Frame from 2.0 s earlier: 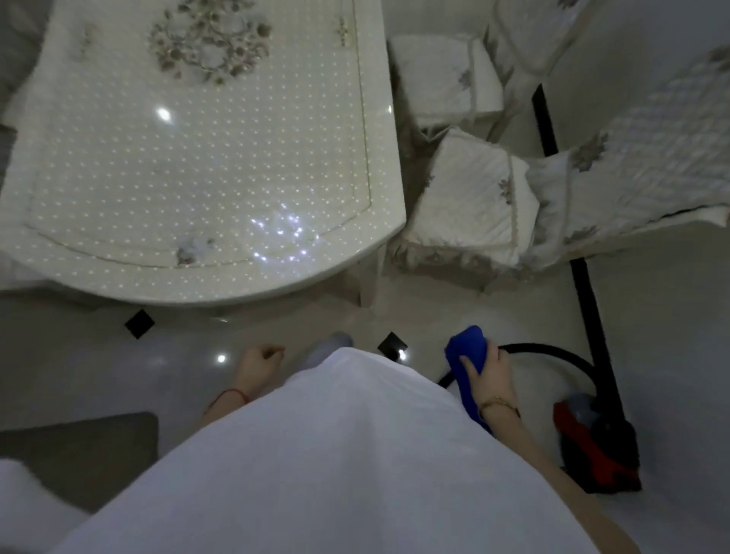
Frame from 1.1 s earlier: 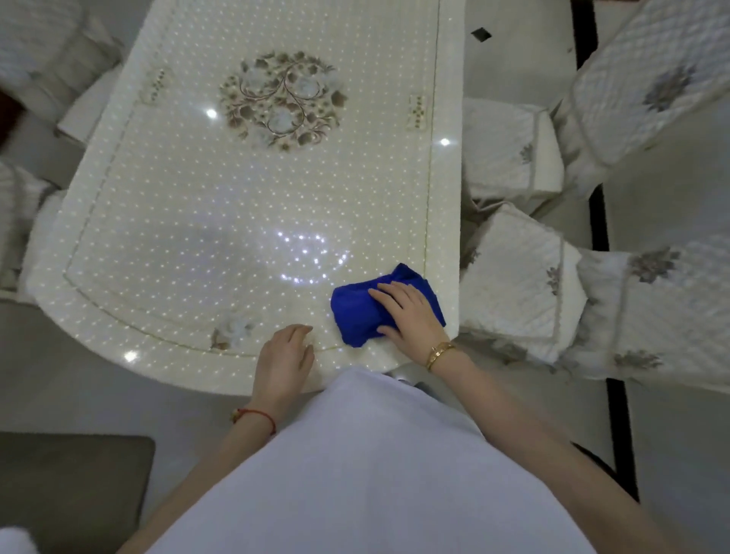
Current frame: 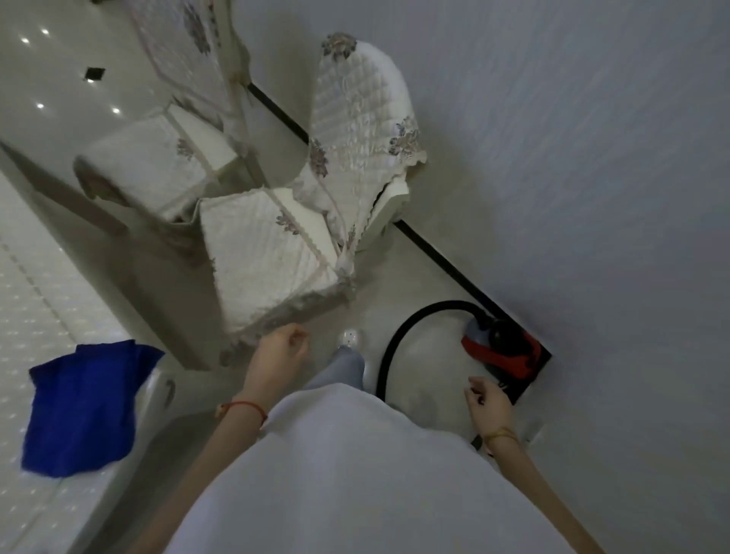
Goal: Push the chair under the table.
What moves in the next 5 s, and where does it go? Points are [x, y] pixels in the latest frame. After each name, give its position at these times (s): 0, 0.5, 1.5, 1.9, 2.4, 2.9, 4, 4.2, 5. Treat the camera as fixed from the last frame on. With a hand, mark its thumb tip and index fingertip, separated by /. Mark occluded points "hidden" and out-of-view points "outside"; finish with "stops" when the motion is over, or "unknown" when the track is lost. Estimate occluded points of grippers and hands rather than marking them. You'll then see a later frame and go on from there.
white chair with quilted cover: [325, 206] [325, 206] [318, 207] [287, 206] [227, 221] [177, 233] [126, 249] [126, 244] [130, 219]
left hand: [304, 343]/[307, 340] [358, 179]/[358, 181] [386, 86]/[360, 86] [340, 79]/[312, 77] [247, 98]/[218, 99] [152, 119]/[125, 128] [45, 150]/[24, 169] [67, 158]/[36, 167] [253, 108]/[253, 116]
right hand: [467, 393]/[467, 385] [478, 210]/[477, 201] [372, 92]/[352, 86] [326, 89]/[305, 82] [240, 101]/[215, 97] [157, 125]/[129, 128] [54, 161]/[21, 166] [59, 147]/[6, 142] [338, 56]/[340, 56]

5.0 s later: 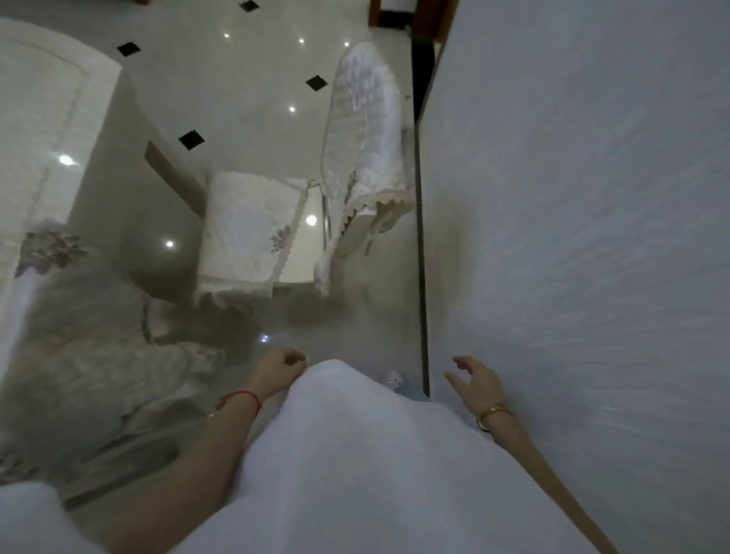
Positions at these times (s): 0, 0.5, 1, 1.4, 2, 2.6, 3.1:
white chair with quilted cover: [325, 211] [325, 211] [329, 190] [324, 207] [306, 212] [246, 209] [193, 207]
left hand: [302, 366]/[302, 362] [388, 181]/[360, 170] [405, 122]/[381, 118] [398, 116]/[376, 109] [368, 98]/[341, 96] [265, 100]/[242, 101] [136, 98]/[119, 97]
right hand: [447, 376]/[455, 363] [455, 214]/[460, 199] [391, 123]/[366, 77] [384, 104]/[361, 100] [355, 106]/[340, 100] [258, 81]/[246, 91] [143, 93]/[134, 88]

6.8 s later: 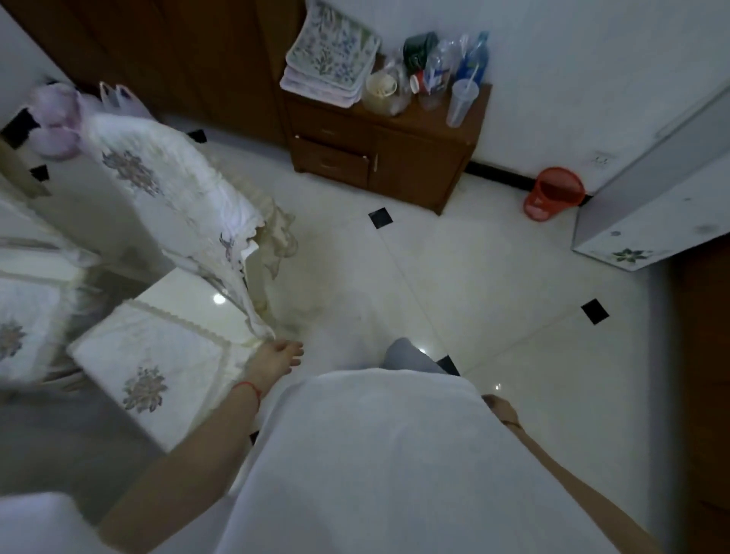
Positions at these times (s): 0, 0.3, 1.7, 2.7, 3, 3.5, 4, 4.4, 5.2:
white chair with quilted cover: [188, 280] [188, 280] [200, 285] [94, 358] [68, 388] [27, 438] [15, 444] stops
left hand: [295, 345]/[301, 348] [305, 251]/[311, 252] [172, 128]/[155, 155] outside outside outside outside outside [95, 133]/[105, 142]

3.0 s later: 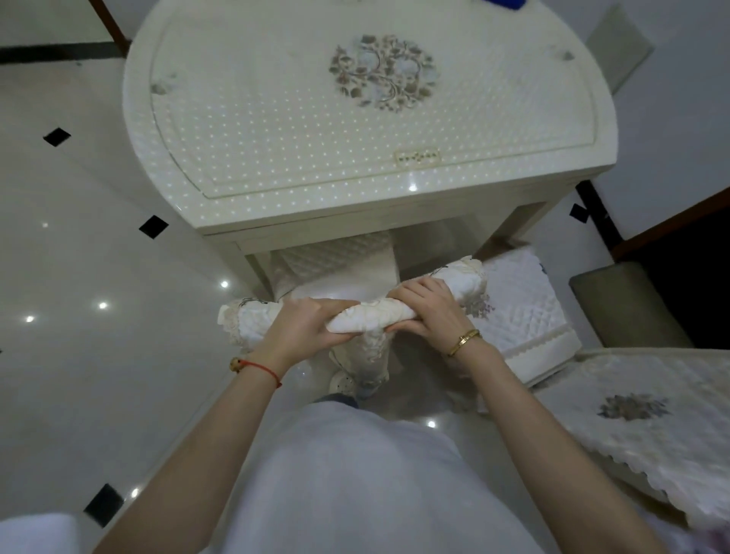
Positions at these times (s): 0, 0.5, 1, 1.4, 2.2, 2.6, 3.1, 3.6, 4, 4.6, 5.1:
white chair with quilted cover: [356, 311] [349, 271] [346, 266] [338, 269] stops
white chair with quilted cover: [582, 377] [582, 377] [582, 377] [582, 377] [582, 377] [582, 377] [582, 377] [582, 377] [582, 377] [522, 354] [502, 317]
left hand: [358, 329]/[362, 299] [350, 244]/[348, 219] [356, 236]/[352, 219] [394, 284]/[403, 263] outside unknown
right hand: [384, 322]/[391, 299] [370, 238]/[373, 225] [371, 239]/[374, 223] [452, 313]/[462, 297] unknown

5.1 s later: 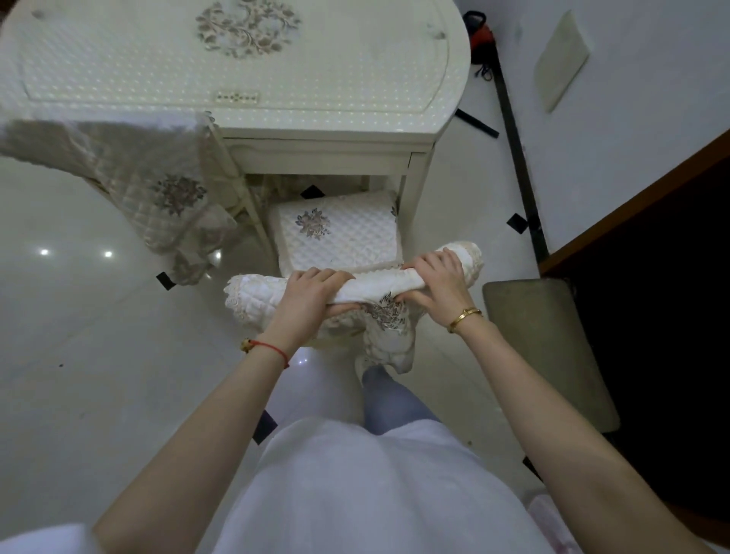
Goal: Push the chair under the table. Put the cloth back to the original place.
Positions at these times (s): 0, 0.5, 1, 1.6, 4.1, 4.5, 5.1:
white chair with quilted cover: [354, 286] [343, 222] [342, 189] [338, 183] hidden hidden hidden
left hand: [359, 305]/[346, 282] [343, 192]/[332, 185] [331, 131]/[325, 133] [314, 116]/[315, 123] [520, 70]/[521, 79] [500, 49]/[501, 56] outside
right hand: [395, 291]/[406, 272] [371, 190]/[387, 181] [356, 135]/[370, 132] [345, 126]/[357, 123] [624, 59]/[620, 67] [563, 26]/[561, 32] outside

